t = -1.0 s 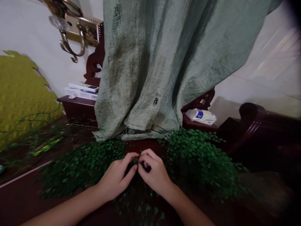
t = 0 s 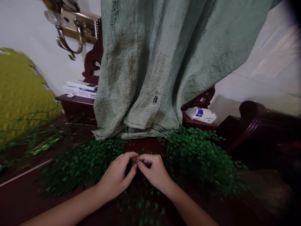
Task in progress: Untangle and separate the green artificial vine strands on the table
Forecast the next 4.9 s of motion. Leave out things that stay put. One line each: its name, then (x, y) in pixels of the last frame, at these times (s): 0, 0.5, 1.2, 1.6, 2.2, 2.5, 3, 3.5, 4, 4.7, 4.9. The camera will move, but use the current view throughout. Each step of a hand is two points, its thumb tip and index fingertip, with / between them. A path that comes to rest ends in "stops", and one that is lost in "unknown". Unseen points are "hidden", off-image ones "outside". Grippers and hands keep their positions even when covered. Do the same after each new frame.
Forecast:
tangled green artificial vine strand: (140, 195) (140, 196) (142, 199) (142, 200) (142, 202) (143, 203) (144, 201) (144, 202) (144, 203) (144, 199) (144, 197)
left hand: (134, 165)/(138, 157) (134, 167)/(137, 163) (134, 173)/(143, 168) (133, 176)/(142, 174) (136, 178)/(142, 177) (137, 177)/(142, 178) (136, 179)/(141, 178) (137, 178)/(142, 178) (137, 178)/(143, 178) (135, 168)/(140, 165) (135, 165)/(140, 160)
right hand: (140, 163)/(133, 164) (139, 168)/(139, 170) (142, 172)/(140, 176) (142, 174)/(141, 178) (142, 176)/(142, 179) (141, 176)/(141, 179) (140, 176)/(141, 178) (140, 176)/(141, 180) (140, 177)/(141, 179) (138, 165)/(140, 170) (136, 164)/(137, 167)

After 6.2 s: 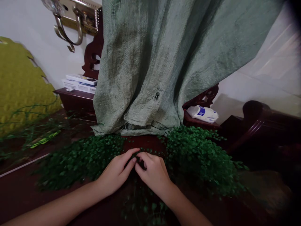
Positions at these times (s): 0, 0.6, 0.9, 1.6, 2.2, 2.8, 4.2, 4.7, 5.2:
tangled green artificial vine strand: (142, 193) (141, 195) (141, 196) (141, 198) (141, 199) (140, 200) (139, 199) (139, 200) (137, 200)
left hand: (135, 159)/(141, 150) (135, 160)/(142, 155) (135, 161)/(142, 156) (135, 166)/(140, 166) (135, 165)/(139, 165) (134, 165)/(140, 166) (134, 160)/(140, 159) (135, 160)/(141, 158) (133, 159)/(140, 156)
right hand: (139, 162)/(137, 161) (138, 163)/(136, 165) (138, 165)/(136, 167) (140, 169)/(140, 172) (139, 167)/(137, 169) (139, 168)/(137, 171) (137, 163)/(136, 165) (138, 163)/(136, 164) (137, 165)/(135, 167)

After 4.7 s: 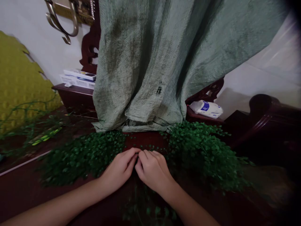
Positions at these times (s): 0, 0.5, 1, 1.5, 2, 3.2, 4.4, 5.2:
tangled green artificial vine strand: (142, 195) (140, 196) (143, 187) (144, 182) (141, 180) (140, 184) (140, 189) (144, 189)
left hand: (137, 157)/(144, 154) (136, 156)/(143, 153) (135, 153)/(139, 151) (131, 152)/(135, 149) (135, 155)/(134, 140) (128, 144)/(130, 146) (136, 160)/(138, 163) (139, 160)/(136, 168)
right hand: (140, 160)/(138, 160) (140, 161)/(137, 163) (141, 156)/(139, 155) (155, 139)/(153, 139) (146, 149)/(141, 144) (149, 149)/(144, 148) (139, 158)/(136, 154) (144, 155)/(141, 157)

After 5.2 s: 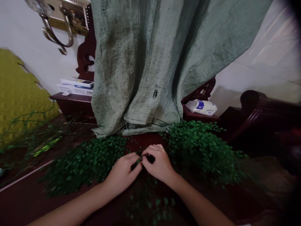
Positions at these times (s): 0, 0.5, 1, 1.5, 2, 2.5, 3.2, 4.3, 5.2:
tangled green artificial vine strand: (148, 190) (151, 191) (151, 190) (148, 191) (151, 185) (152, 184) (153, 185) (151, 194) (152, 196)
left hand: (141, 162)/(139, 170) (143, 167)/(146, 171) (141, 165)/(141, 174) (140, 161)/(136, 172) (143, 162)/(143, 169) (143, 161)/(144, 167) (144, 162)/(144, 168) (140, 166)/(144, 169) (139, 170)/(144, 172)
right hand: (146, 156)/(143, 158) (147, 161)/(141, 161) (146, 160)/(142, 163) (148, 154)/(144, 158) (157, 143)/(152, 139) (155, 145)/(153, 131) (153, 147)/(159, 127) (143, 165)/(139, 166) (143, 165)/(147, 170)

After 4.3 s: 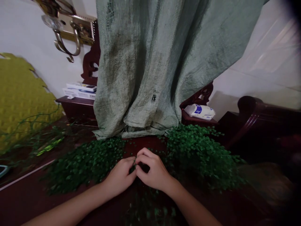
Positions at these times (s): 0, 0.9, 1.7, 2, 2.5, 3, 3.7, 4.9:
tangled green artificial vine strand: (147, 196) (148, 198) (149, 198) (149, 199) (150, 198) (152, 197) stops
left hand: (137, 168)/(141, 171) (136, 172)/(141, 174) (137, 171)/(136, 179) (138, 170)/(137, 180) (138, 170)/(136, 179) (139, 172)/(132, 181) (143, 174)/(135, 184) (144, 180)/(145, 183)
right hand: (139, 166)/(135, 167) (140, 167)/(143, 172) (141, 166)/(142, 169) (141, 166)/(139, 167) (140, 165)/(139, 168) (143, 170)/(142, 171) (140, 171)/(142, 173) (135, 159)/(140, 166)

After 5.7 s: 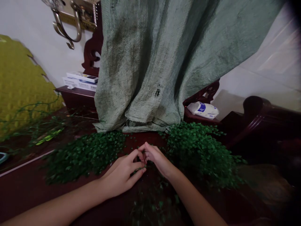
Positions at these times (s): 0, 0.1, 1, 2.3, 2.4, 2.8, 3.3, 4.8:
tangled green artificial vine strand: (152, 191) (151, 192) (139, 184) (140, 175) (142, 174) (143, 172) (144, 169) (139, 165)
left hand: (144, 170)/(146, 172) (144, 166)/(145, 171) (128, 149)/(136, 138) (130, 146)/(122, 133) (131, 147)/(120, 131) (132, 149)/(124, 130) (142, 163)/(128, 136) (136, 169)/(135, 176)
right hand: (144, 142)/(138, 153) (145, 142)/(137, 153) (134, 173)/(131, 146) (140, 168)/(134, 148) (142, 163)/(137, 144) (145, 159)/(141, 141) (143, 160)/(141, 142) (138, 171)/(137, 154)

